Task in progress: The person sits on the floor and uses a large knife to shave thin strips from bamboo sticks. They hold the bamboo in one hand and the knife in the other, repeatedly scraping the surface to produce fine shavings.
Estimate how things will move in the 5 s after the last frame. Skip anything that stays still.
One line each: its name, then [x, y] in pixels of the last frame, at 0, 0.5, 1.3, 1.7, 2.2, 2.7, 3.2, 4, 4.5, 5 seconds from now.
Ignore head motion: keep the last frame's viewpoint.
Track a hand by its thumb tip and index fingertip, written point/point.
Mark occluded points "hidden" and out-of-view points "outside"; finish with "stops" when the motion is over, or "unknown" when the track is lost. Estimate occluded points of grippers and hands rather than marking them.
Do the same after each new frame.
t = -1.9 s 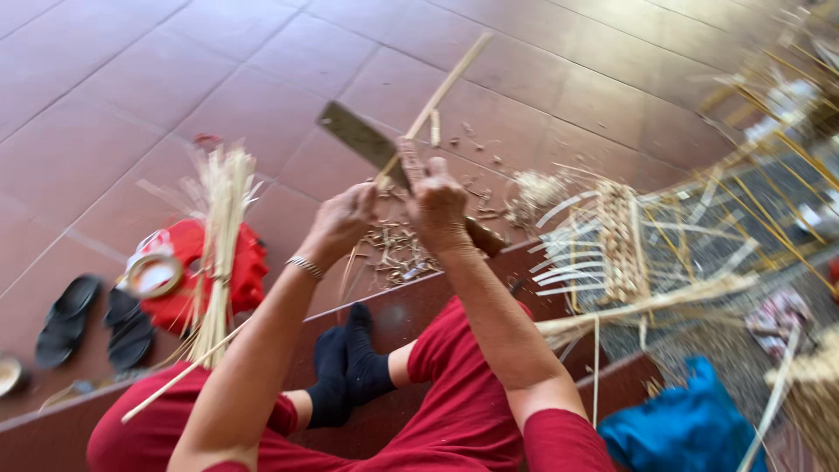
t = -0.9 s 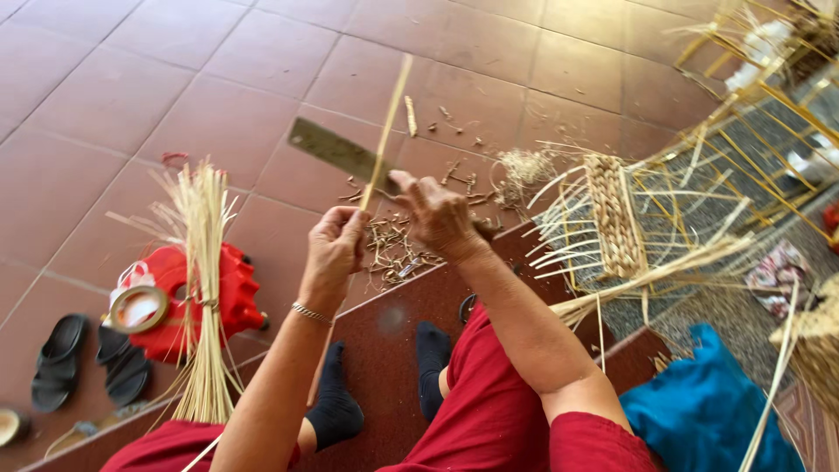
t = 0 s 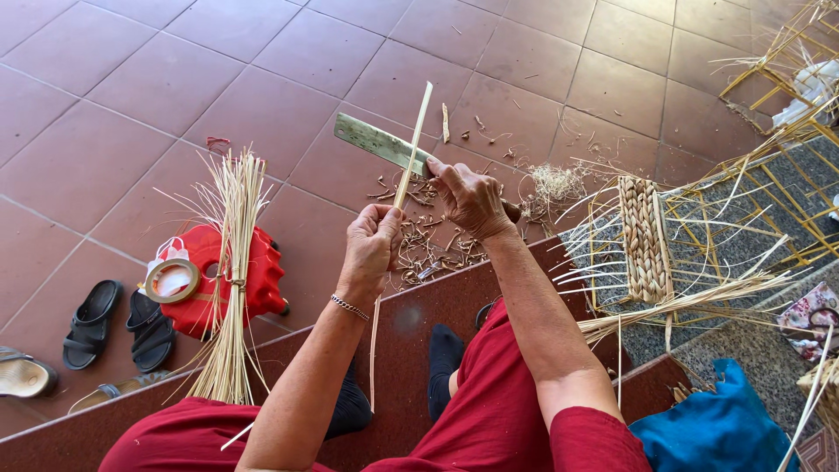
large knife with wooden handle: [413, 159] [426, 148] [491, 113] [602, 126] [546, 143] [494, 163] [397, 195] [346, 257] [379, 219] [377, 214]
thin bamboo strip: [393, 220] [390, 247] [405, 277] [382, 199] [387, 312] [359, 349] stops
thin bamboo strip: [240, 434] [240, 434] [240, 434] [240, 434] [240, 434] [342, 213] [296, 205] [345, 165] [364, 162] [384, 147]
left hand: [395, 209]/[400, 217] [393, 237]/[399, 245] [404, 285]/[406, 289] [373, 217]/[372, 216] [403, 309]/[402, 308] [387, 232]/[390, 222] [338, 225]/[341, 219] [330, 253]/[340, 248] [321, 268]/[330, 271] [319, 262]/[327, 258]
right hand: [431, 179]/[430, 160] [444, 165]/[444, 155] [521, 141]/[519, 135] [611, 142]/[590, 122] [553, 133]/[551, 137] [489, 167]/[489, 166] [405, 184]/[391, 171] [351, 250]/[336, 235] [385, 215]/[376, 205] [381, 216]/[375, 201]

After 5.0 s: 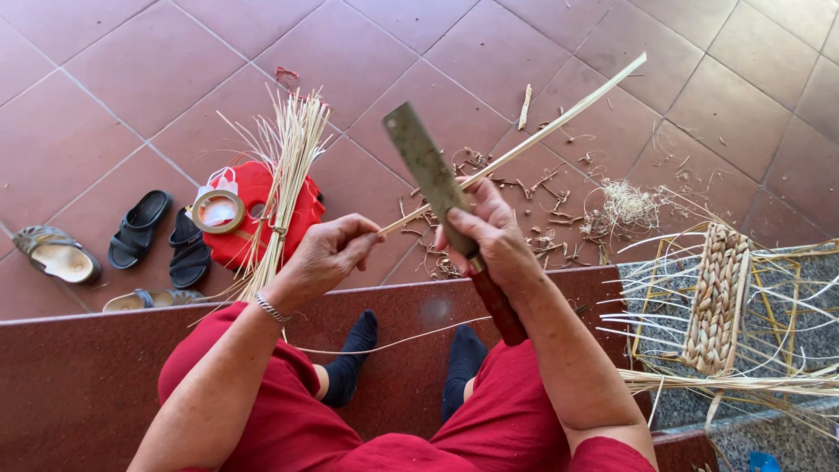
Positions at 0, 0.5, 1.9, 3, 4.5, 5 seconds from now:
large knife with wooden handle: [450, 210] [429, 225] [506, 180] [527, 175] [465, 203] [454, 210]
thin bamboo strip: [505, 159] [489, 166] [494, 170] [451, 191] [259, 165] [481, 109]
left hand: [374, 242]/[383, 238] [384, 241]/[388, 239] [338, 236]/[343, 239] [331, 235]/[341, 239] [337, 163]/[354, 159] [380, 187]/[386, 180]
right hand: [453, 213]/[451, 195] [439, 221]/[432, 206] [516, 179]/[515, 167] [536, 182]/[532, 166] [475, 191]/[452, 163] [467, 205]/[454, 176]

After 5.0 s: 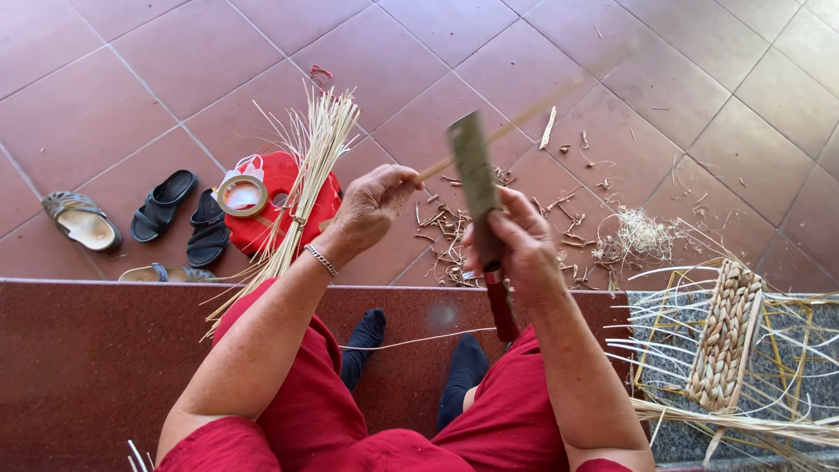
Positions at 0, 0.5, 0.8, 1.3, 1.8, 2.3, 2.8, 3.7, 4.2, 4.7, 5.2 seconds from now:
large knife with wooden handle: [482, 216] [461, 232] [505, 213] [495, 211] [475, 219] [530, 201] [495, 213] [552, 199] [605, 192] [439, 234] [457, 225]
thin bamboo strip: [511, 125] [539, 174] [530, 186] [524, 184] [442, 216] [433, 207] [426, 215] [420, 213] [338, 207] [388, 224] [394, 226]
left hand: [412, 188]/[419, 182] [429, 226]/[434, 220] [405, 229]/[409, 228] [389, 217]/[395, 210] [422, 228]/[423, 221] [397, 225]/[399, 222] [401, 226]/[399, 222] [375, 227]/[377, 225] [369, 203]/[373, 197] [417, 216]/[418, 209] [420, 224]/[418, 219]
right hand: [496, 212]/[485, 183] [473, 221]/[464, 210] [519, 207]/[516, 199] [504, 204]/[505, 196] [486, 212]/[482, 203] [540, 191]/[535, 180] [505, 205]/[505, 194] [570, 190]/[565, 187] [619, 191]/[604, 172] [447, 228]/[442, 207] [468, 219]/[463, 205]

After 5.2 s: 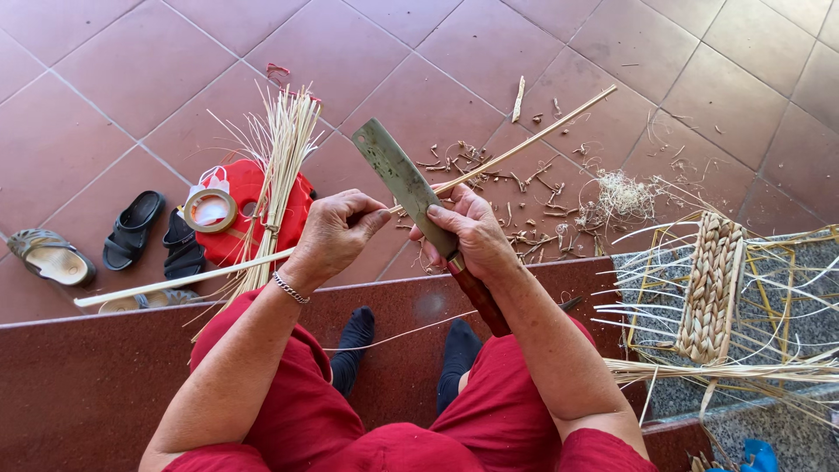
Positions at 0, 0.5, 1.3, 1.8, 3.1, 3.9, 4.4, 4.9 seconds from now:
large knife with wooden handle: [425, 214] [465, 195] [507, 181] [570, 177] [489, 233] [447, 231] [441, 224] [439, 227]
thin bamboo strip: [361, 223] [347, 227] [310, 231] [277, 228] [231, 236] [252, 241] [263, 240] [255, 230]
left hand: [388, 217]/[385, 213] [373, 221]/[371, 218] [339, 227]/[342, 224] [317, 220]/[319, 216] [400, 206]/[401, 201] [408, 223]/[407, 222] [411, 231]/[411, 228] [411, 229]/[406, 229]
right hand: [435, 206]/[429, 193] [472, 187]/[470, 182] [526, 170]/[523, 164] [578, 164]/[571, 135] [494, 203]/[467, 185] [469, 209]/[428, 203] [465, 240]/[420, 217] [470, 236]/[420, 223]

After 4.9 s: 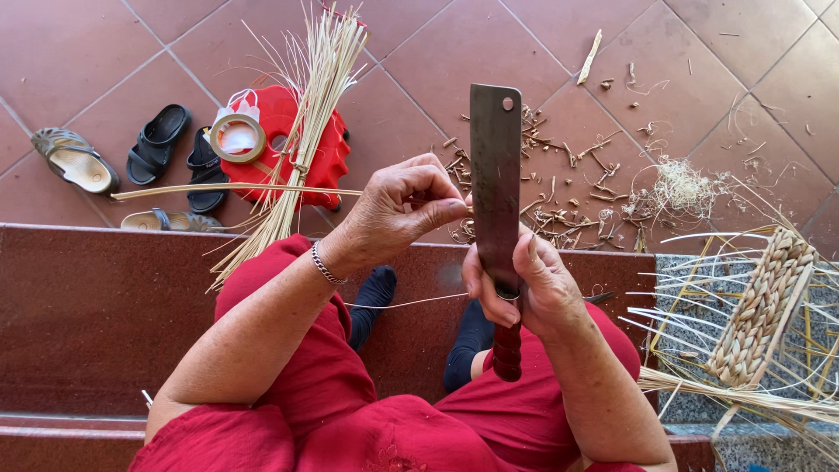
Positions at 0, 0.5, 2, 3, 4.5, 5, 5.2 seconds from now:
large knife with wooden handle: [497, 216] [499, 213] [492, 217] [496, 201] [523, 200] [505, 203] [490, 212]
thin bamboo strip: [291, 187] [290, 186] [283, 205] [261, 199] [288, 214] [279, 210] [301, 215]
left hand: [463, 212]/[456, 210] [465, 211]/[454, 212] [461, 224]/[448, 222] [468, 217]/[458, 214] [455, 220]/[453, 215] [458, 226]/[459, 223] [461, 228]/[459, 228]
right hand: [535, 235]/[473, 206] [535, 235]/[474, 209] [524, 240]/[466, 216] [527, 223]/[476, 217] [554, 219]/[470, 202] [537, 225]/[463, 212] [523, 233]/[457, 228]

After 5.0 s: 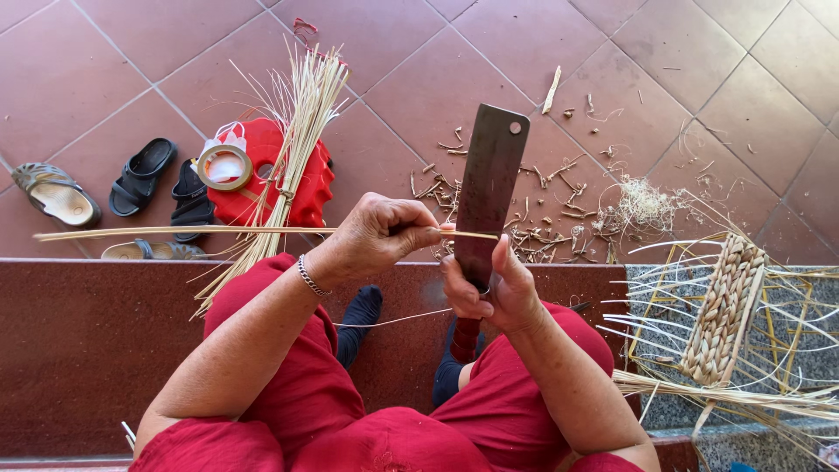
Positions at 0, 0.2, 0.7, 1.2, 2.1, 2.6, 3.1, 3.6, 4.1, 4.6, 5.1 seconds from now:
large knife with wooden handle: [482, 216] [469, 225] [509, 206] [474, 218] [554, 200] [462, 293] [513, 443] [521, 441] [638, 242] [645, 179] [659, 205]
thin bamboo strip: [269, 229] [291, 233] [314, 232] [328, 234] [393, 214] [415, 279] [404, 293] [411, 318] [423, 297] [416, 247] [424, 230]
left hand: [440, 239]/[441, 237] [443, 242]/[441, 242] [431, 230]/[427, 228] [438, 239]/[433, 236] [427, 220]/[429, 213] [435, 315]/[424, 302] [435, 413]/[443, 395] [419, 339]/[409, 310] [436, 319]/[419, 305] [407, 245]/[393, 244] [424, 234]/[416, 232]
right hand: [512, 235]/[444, 227] [500, 243]/[439, 242] [536, 225]/[446, 216] [503, 237]/[439, 231] [576, 212]/[495, 185] [513, 345]/[440, 312] [532, 462]/[443, 428] [587, 445]/[477, 405] [656, 304]/[541, 266] [674, 213]/[584, 188] [641, 233]/[551, 193]

